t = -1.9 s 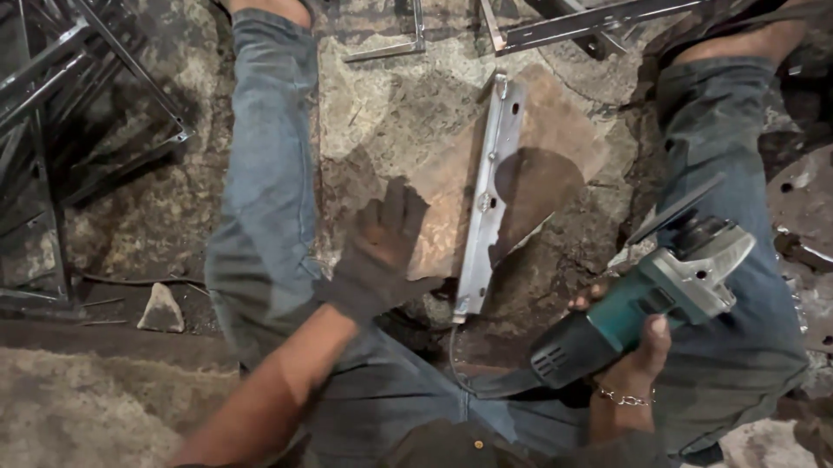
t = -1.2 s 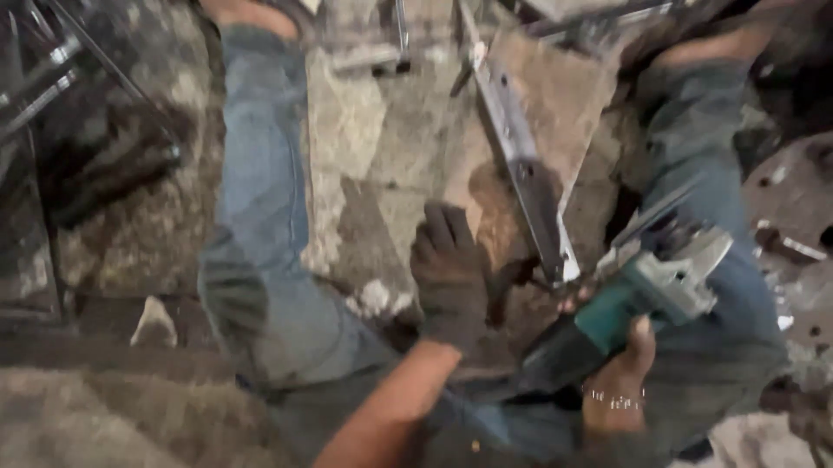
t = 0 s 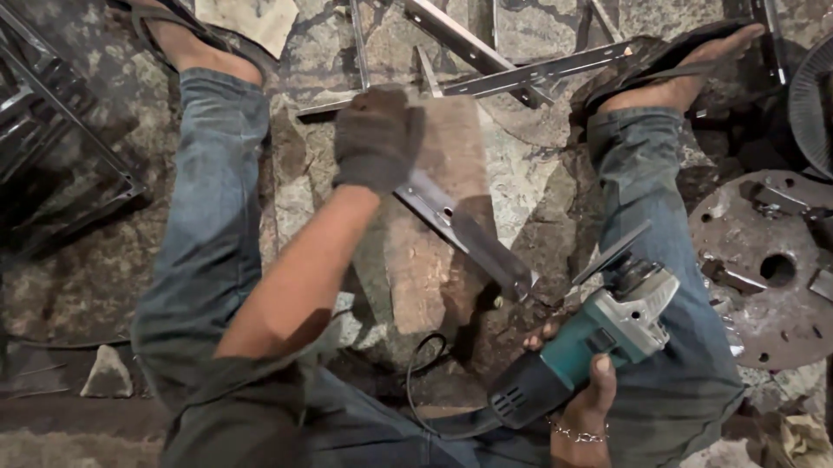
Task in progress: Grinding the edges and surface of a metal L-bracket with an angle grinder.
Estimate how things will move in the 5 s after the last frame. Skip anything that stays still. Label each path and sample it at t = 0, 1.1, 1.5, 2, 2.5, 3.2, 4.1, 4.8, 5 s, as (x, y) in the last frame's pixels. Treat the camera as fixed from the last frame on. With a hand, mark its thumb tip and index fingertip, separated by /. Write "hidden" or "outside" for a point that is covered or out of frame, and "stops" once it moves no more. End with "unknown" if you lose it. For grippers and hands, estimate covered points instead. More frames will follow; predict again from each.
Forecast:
teal angle grinder with blue disc: (588, 338) (565, 303) (525, 280) (486, 290) (468, 295) (468, 297) (451, 296) (459, 298) (464, 298)
metal L-bracket with holes: (445, 216) (428, 203) (423, 208) (422, 221) (423, 221) (423, 215) stops
wooden block: (436, 218) (418, 198) stops
left hand: (423, 115)/(405, 103) (362, 204)/(344, 214) (353, 197)/(344, 226) (358, 203)/(351, 233) (363, 206)/(352, 230) stops
right hand: (604, 360)/(574, 311) (576, 309)/(553, 285) (517, 286)/(524, 274) (463, 302)/(487, 279) (445, 315)/(472, 297) (444, 315)/(464, 303) (430, 315)/(450, 302) (437, 313)/(456, 301) (439, 315)/(458, 300)

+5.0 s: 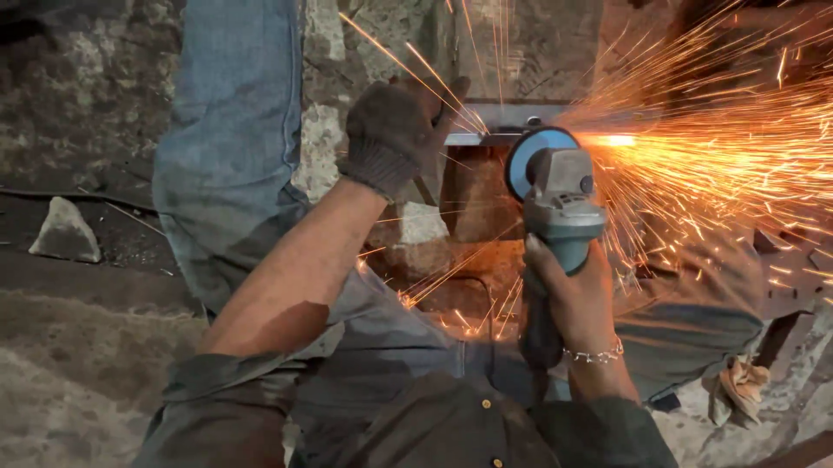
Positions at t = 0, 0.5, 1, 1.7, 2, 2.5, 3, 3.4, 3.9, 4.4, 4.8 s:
teal angle grinder with blue disc: (560, 231) (583, 230) (552, 229) (557, 234) (560, 226) (551, 227) (562, 224) (565, 226) (581, 228) (584, 226) (598, 215)
metal L-bracket with holes: (521, 122) (529, 125) (514, 122) (516, 124) (516, 125) (512, 125) (519, 127) (523, 132) (530, 129) (533, 126) (538, 125)
right hand: (531, 244)/(543, 231) (557, 239)/(566, 228) (524, 240)/(540, 229) (529, 244)/(549, 224) (534, 235)/(549, 225) (526, 239)/(542, 226) (534, 233)/(555, 224) (537, 232)/(559, 216) (551, 225)/(568, 212) (552, 229)/(571, 218) (563, 217)/(583, 210)

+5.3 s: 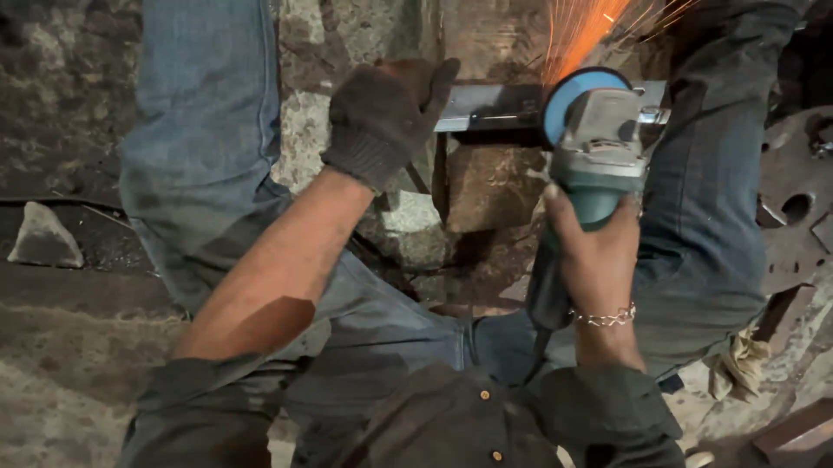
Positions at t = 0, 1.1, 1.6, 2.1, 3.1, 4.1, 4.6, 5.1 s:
teal angle grinder with blue disc: (588, 187) (576, 179) (583, 177) (575, 187) (603, 217) (540, 217) (543, 218) (550, 212)
left hand: (458, 64)/(424, 89) (454, 62)/(422, 89) (458, 58)/(420, 95) (457, 55)/(421, 90) (451, 64)/(413, 113) (454, 63)/(416, 100) (455, 66)/(416, 103) (451, 74)/(420, 94)
right hand: (551, 190)/(589, 168) (541, 188)/(571, 169) (553, 186)/(581, 173) (547, 196)/(571, 184) (591, 232)/(578, 216) (516, 234)/(524, 225) (520, 233)/(525, 226) (529, 225)/(534, 215)

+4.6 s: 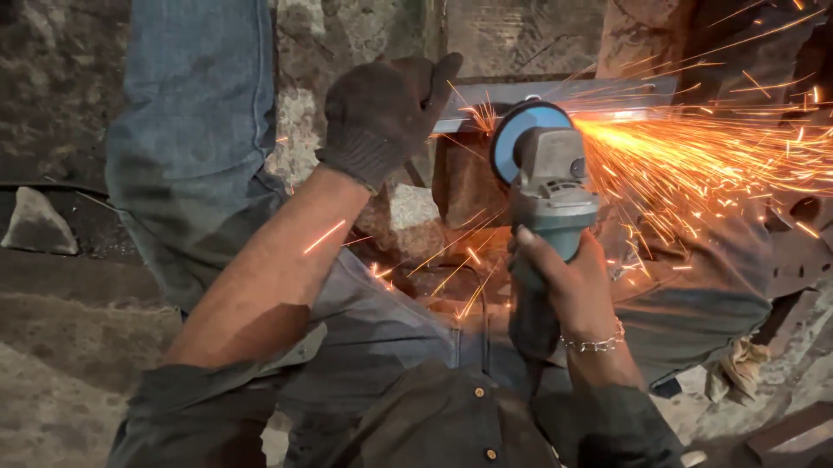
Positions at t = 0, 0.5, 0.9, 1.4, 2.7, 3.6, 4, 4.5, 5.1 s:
teal angle grinder with blue disc: (548, 221) (555, 215) (549, 216) (548, 210) (540, 203) (622, 233) (616, 231) (544, 219) (549, 208)
metal L-bracket with holes: (528, 99) (531, 95) (526, 94) (520, 95) (521, 94) (519, 100) (516, 102) (508, 100) (504, 99)
left hand: (459, 64)/(419, 101) (455, 73)/(423, 93) (453, 66)/(417, 101) (456, 64)/(415, 102) (450, 61)/(414, 99) (439, 59)/(415, 102) (436, 58)/(403, 104) stops
right hand: (524, 236)/(529, 229) (533, 229)/(538, 217) (526, 230)/(534, 219) (525, 225)/(531, 213) (521, 217)/(535, 202) (610, 234)/(598, 222) (597, 236)/(591, 228) (521, 232)/(536, 214) (524, 217)/(531, 204)

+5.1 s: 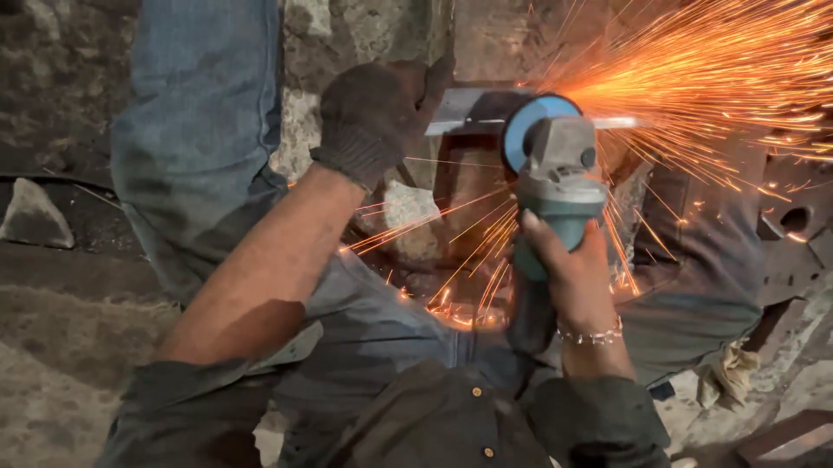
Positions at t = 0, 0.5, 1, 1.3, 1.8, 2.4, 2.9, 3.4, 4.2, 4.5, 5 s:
teal angle grinder with blue disc: (554, 214) (556, 223) (544, 218) (575, 220) (582, 231) (561, 220) (554, 204) (569, 203) (534, 197) (580, 216) (629, 217)
right hand: (529, 222)/(536, 210) (530, 229)/(536, 217) (524, 230)/(534, 213) (556, 222)/(561, 212) (563, 237)/(571, 225) (536, 227)/(546, 214) (529, 216)/(541, 205) (538, 209)/(547, 201) (514, 213)/(529, 198) (557, 214)/(563, 200) (610, 210)/(605, 209)

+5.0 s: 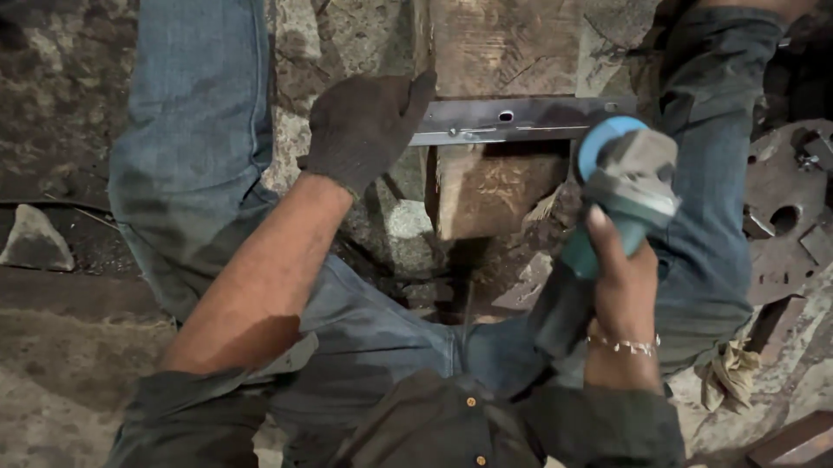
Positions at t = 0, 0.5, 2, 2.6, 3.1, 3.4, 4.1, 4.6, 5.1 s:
teal angle grinder with blue disc: (614, 224) (613, 251) (572, 186) (580, 215) (592, 230) (561, 221) (542, 225) (507, 231) (499, 229)
metal L-bracket with holes: (506, 120) (505, 119) (506, 126) (503, 131) (506, 128) (505, 124) (502, 117) (485, 128) (492, 128)
left hand: (430, 82)/(402, 121) (432, 80)/(407, 120) (437, 89)/(397, 127) (433, 88)/(400, 128) (433, 88)/(399, 123) (434, 89)/(413, 121) (400, 88)/(404, 121) (405, 82)/(412, 112) (409, 84)/(408, 101)
right hand: (595, 217)/(592, 216) (599, 260)/(593, 246) (537, 190)/(549, 186) (554, 213)/(562, 201) (571, 221)/(573, 215) (541, 221)/(546, 210) (523, 229)/(530, 219) (484, 239)/(494, 227) (478, 239)/(489, 228)

